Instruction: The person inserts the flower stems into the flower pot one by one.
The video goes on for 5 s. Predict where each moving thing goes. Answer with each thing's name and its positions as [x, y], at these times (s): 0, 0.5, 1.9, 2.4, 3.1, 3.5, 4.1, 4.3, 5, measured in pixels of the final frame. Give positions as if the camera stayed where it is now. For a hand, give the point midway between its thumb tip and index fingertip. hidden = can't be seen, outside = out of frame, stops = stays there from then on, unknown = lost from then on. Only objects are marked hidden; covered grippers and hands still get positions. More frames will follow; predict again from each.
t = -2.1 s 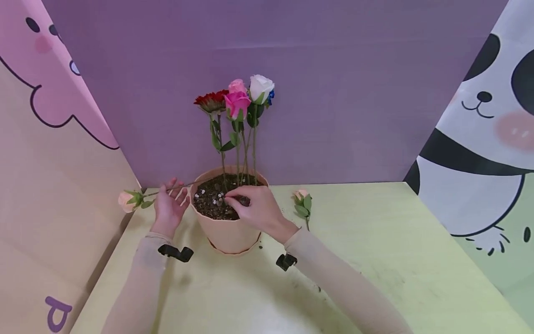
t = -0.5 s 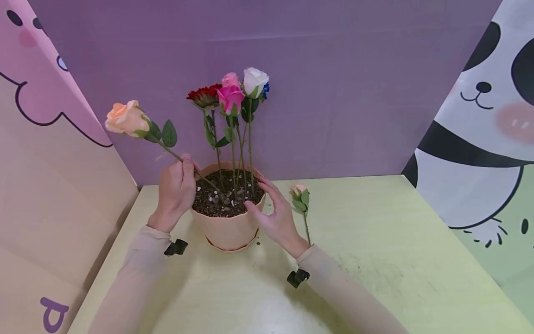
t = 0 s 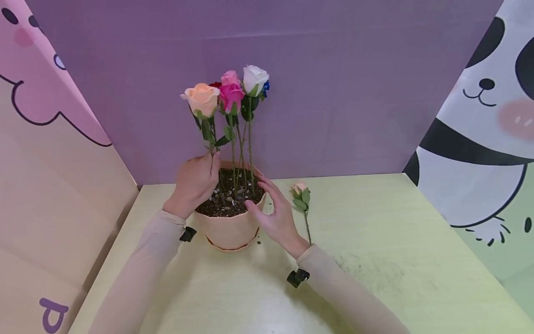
peach rose: [306, 219] [306, 219] [306, 219] [306, 219] [306, 219] [306, 219] [305, 221] [306, 221] [309, 207]
left hand: [226, 166] [229, 166] [203, 181] stops
right hand: [264, 191] [264, 191] [263, 191] [270, 187] [308, 201] [316, 215] [312, 220] [312, 220] [317, 208]

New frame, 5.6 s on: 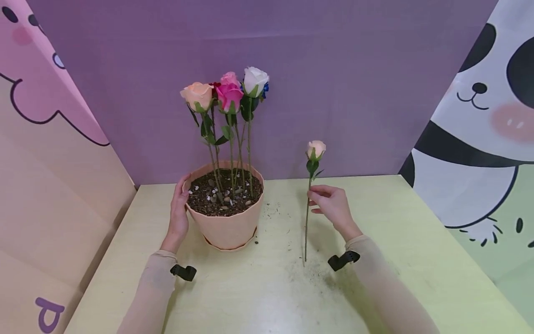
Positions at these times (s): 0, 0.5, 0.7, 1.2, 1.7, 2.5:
peach rose: [310, 187] [304, 164] [307, 146] [298, 112] [263, 111] hidden
right hand: [317, 190] [310, 171] [310, 160] [297, 133] [272, 129] unknown

